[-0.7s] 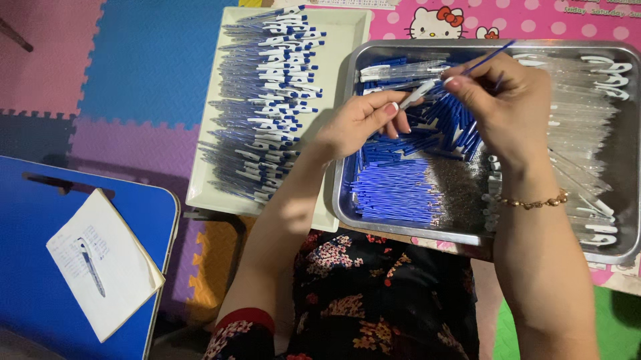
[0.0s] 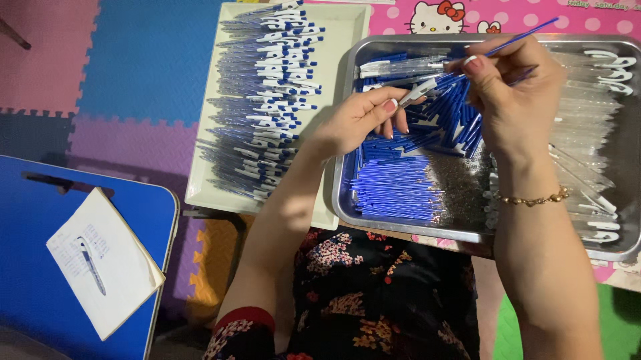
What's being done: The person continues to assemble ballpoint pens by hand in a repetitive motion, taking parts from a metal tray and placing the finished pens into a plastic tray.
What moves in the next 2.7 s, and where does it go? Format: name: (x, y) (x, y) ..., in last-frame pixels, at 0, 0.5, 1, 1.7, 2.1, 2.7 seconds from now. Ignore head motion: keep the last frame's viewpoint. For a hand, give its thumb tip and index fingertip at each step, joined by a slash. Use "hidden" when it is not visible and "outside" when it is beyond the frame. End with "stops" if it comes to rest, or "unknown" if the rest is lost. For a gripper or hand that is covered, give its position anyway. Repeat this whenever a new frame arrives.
clear pen barrel with white clip: (409, 97) (387, 79) (388, 76) (401, 90) (407, 93) (409, 92)
thin blue ink refill: (517, 77) (427, 120) (450, 107) (499, 79) (527, 71) hidden
blue plastic pen plunger: hidden hidden (402, 118) (447, 81) (468, 56) (446, 67)
left hand: (394, 104)/(419, 100) (380, 87)/(405, 75) (380, 87)/(404, 72) (387, 97)/(409, 87) (390, 100)/(413, 92) (392, 105)/(415, 90)
right hand: (467, 57)/(476, 53) (407, 136)/(409, 129) (410, 127)/(409, 121) (448, 87)/(452, 53) (468, 55)/(494, 35) (454, 58)/(463, 57)

